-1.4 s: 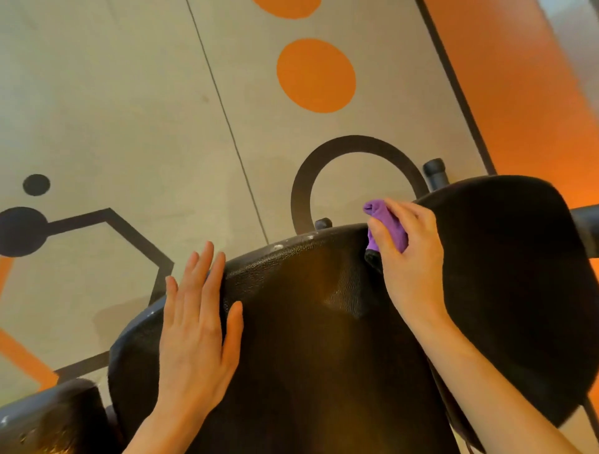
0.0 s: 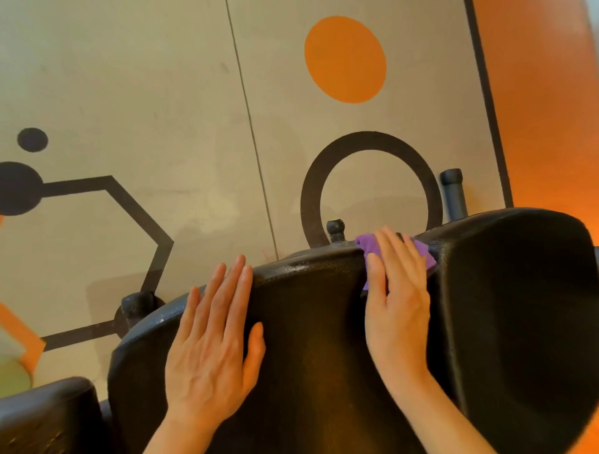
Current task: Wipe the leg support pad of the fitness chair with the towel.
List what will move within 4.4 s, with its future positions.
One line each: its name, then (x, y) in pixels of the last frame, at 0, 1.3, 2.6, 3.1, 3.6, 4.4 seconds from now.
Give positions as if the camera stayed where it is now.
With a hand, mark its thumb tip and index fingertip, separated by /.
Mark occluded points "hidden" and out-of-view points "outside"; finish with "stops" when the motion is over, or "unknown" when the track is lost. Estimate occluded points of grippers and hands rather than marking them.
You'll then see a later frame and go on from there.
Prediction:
purple towel with black trim: (393, 257) (206, 281) (144, 326) (189, 301) (151, 322) (125, 364)
left hand: (265, 315)/(247, 260) (197, 326)/(174, 283) (171, 378)/(112, 346) (171, 378)/(110, 346) outside outside
right hand: (375, 256)/(381, 229) (208, 273)/(220, 279) (142, 349)/(140, 313) (170, 292)/(185, 286) (127, 327)/(139, 309) (104, 412)/(121, 382)

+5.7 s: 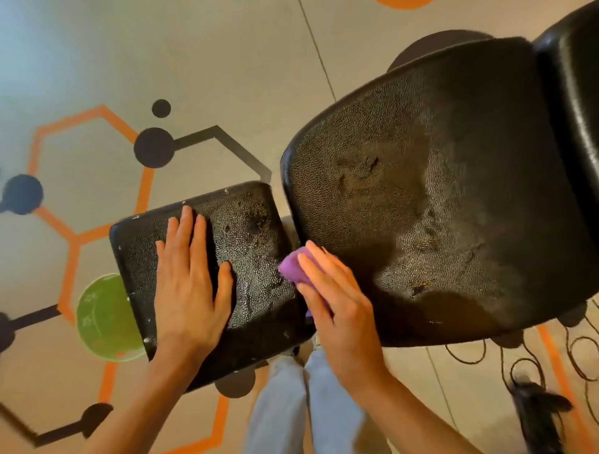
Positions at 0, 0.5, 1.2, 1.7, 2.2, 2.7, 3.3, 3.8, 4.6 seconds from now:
purple towel with black trim: (299, 269) (260, 195) (275, 232) (302, 327) (216, 347) (249, 308) (203, 327) (282, 282) (191, 281)
left hand: (225, 260)/(196, 214) (220, 258)/(196, 214) (220, 258)/(194, 215) (220, 258)/(198, 214) (189, 281)/(207, 240) (186, 277)/(207, 240) (184, 276)/(205, 239) (186, 277)/(207, 239) (156, 255)/(180, 220)
right hand: (305, 281)/(304, 251) (251, 204)/(271, 178) (271, 236)/(281, 215) (299, 328)/(323, 303) (181, 356)/(207, 324) (243, 323)/(263, 294) (169, 336)/(199, 303) (263, 292)/(290, 267) (176, 298)/(200, 263)

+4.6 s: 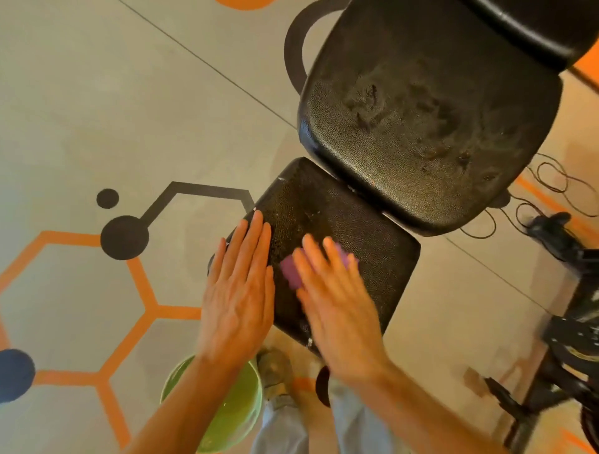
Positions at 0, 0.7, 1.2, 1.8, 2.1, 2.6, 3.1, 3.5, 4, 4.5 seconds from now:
purple towel with black trim: (307, 267) (306, 260) (325, 198) (332, 179) (262, 255) (306, 167) (264, 206) (244, 214) (248, 199) (260, 182)
left hand: (266, 263)/(262, 224) (265, 263)/(263, 224) (266, 262)/(264, 224) (222, 250)/(212, 216) (218, 254)/(221, 219) (217, 253)/(222, 219) (221, 256)/(227, 225) (217, 256)/(222, 223) (214, 256)/(203, 219) (220, 259)/(207, 220)
right hand: (306, 289)/(302, 249) (291, 287)/(291, 246) (319, 217)/(319, 184) (326, 187)/(336, 159) (261, 271)/(262, 231) (303, 176)/(316, 146) (257, 218)/(264, 180) (243, 224)/(239, 203) (247, 201)/(246, 208) (258, 183)/(247, 184)

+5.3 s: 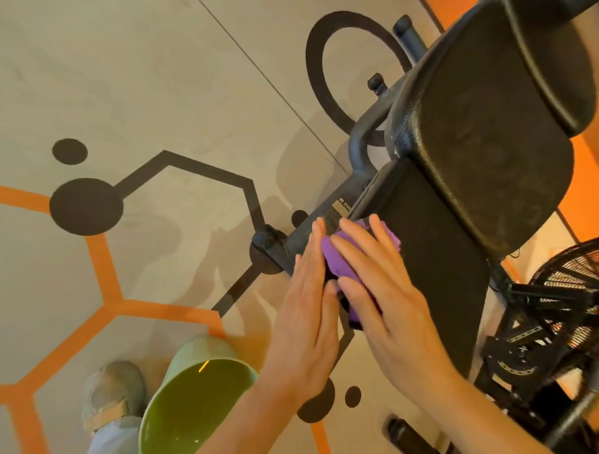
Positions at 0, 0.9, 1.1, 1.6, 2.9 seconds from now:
purple towel with black trim: (354, 257) (351, 267) (390, 321) (403, 338) (428, 332)
left hand: (340, 273)/(328, 218) (334, 244)/(344, 206) (309, 288)/(337, 241) (343, 277)/(371, 221) (396, 308)/(425, 271)
right hand: (343, 278)/(329, 238) (332, 293)/(340, 244) (377, 342)/(383, 295) (384, 349)/(394, 313) (401, 338)/(430, 315)

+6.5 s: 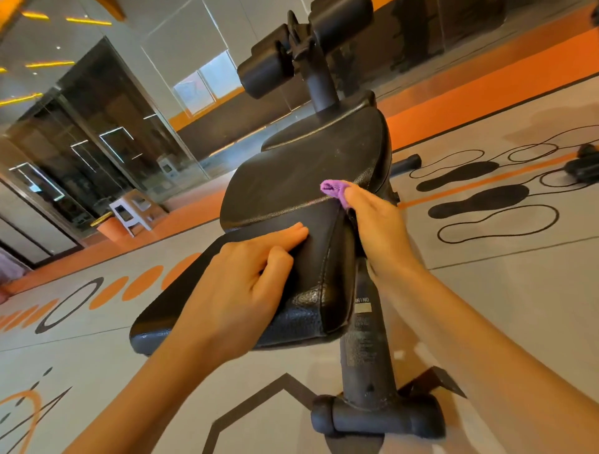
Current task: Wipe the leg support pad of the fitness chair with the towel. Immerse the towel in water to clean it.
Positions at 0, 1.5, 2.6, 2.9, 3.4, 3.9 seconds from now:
purple towel with black trim: (337, 191) hidden hidden outside outside outside

